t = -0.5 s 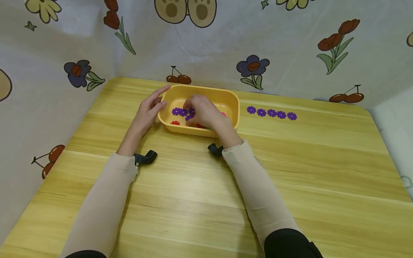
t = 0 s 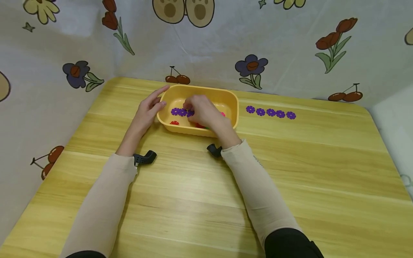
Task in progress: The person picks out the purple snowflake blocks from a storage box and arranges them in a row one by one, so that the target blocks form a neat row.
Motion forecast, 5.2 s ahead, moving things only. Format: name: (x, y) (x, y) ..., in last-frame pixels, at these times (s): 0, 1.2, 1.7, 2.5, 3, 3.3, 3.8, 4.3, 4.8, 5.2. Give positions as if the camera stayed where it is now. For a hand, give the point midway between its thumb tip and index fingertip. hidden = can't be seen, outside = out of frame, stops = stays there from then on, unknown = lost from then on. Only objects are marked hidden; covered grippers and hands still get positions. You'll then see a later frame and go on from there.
purple snowflake block: (190, 113) (208, 103) (223, 100) (255, 97) (280, 103) (296, 109) (303, 114) stops
right hand: (188, 114) (204, 103) (219, 99) (252, 95) (278, 101) (295, 107) (303, 113) (305, 109) (289, 103) (271, 99)

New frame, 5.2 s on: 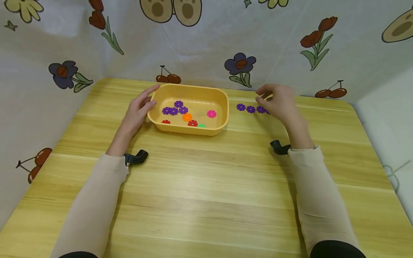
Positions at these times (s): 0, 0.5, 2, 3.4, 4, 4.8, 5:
purple snowflake block: (174, 111) (174, 111) (172, 111) (186, 107) (206, 98) (241, 94) (251, 98)
right hand: (260, 96) (228, 92) (173, 112) (185, 110) (205, 99) (242, 95) (251, 98)

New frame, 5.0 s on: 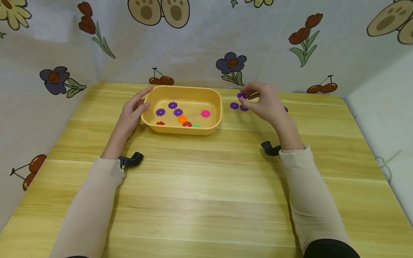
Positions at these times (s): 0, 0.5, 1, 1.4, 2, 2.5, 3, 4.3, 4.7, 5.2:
purple snowflake block: (242, 96) (262, 97) (285, 100) (292, 106) (293, 109) (291, 110) hidden (290, 111) stops
right hand: (242, 96) (263, 97) (286, 99) (295, 107) (295, 109) (294, 104) (280, 99) (226, 89) (199, 91) (174, 94)

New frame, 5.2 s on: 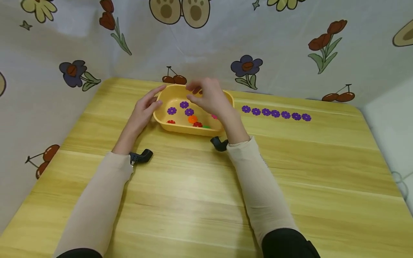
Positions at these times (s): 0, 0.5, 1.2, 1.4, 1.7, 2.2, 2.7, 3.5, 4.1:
purple snowflake block: (189, 112) (189, 112) (189, 111) (189, 110) (189, 108) (191, 106) (199, 103) (228, 94) (260, 98)
right hand: (188, 94) (184, 102) (188, 110) (189, 110) (189, 108) (189, 106) (198, 102) (228, 92) (262, 96)

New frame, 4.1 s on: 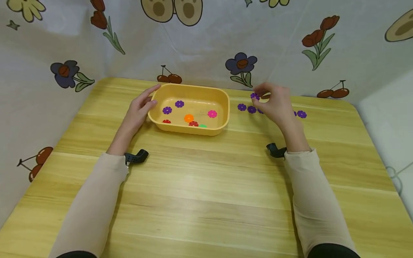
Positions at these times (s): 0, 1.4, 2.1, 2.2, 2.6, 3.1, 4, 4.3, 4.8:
purple snowflake block: (255, 96) (313, 112) (311, 117) stops
right hand: (257, 94) (315, 110) (314, 109) (312, 108) (301, 103) (278, 97) (229, 88) (214, 89) (187, 100)

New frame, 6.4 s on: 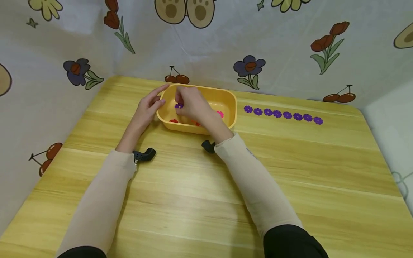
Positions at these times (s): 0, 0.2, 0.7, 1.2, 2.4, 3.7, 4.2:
purple snowflake block: (179, 106) (183, 106) (194, 100) (220, 96) (290, 99) (330, 119) (328, 121)
right hand: (179, 105) (182, 106) (194, 101) (220, 96) (291, 99) (334, 117) (333, 114)

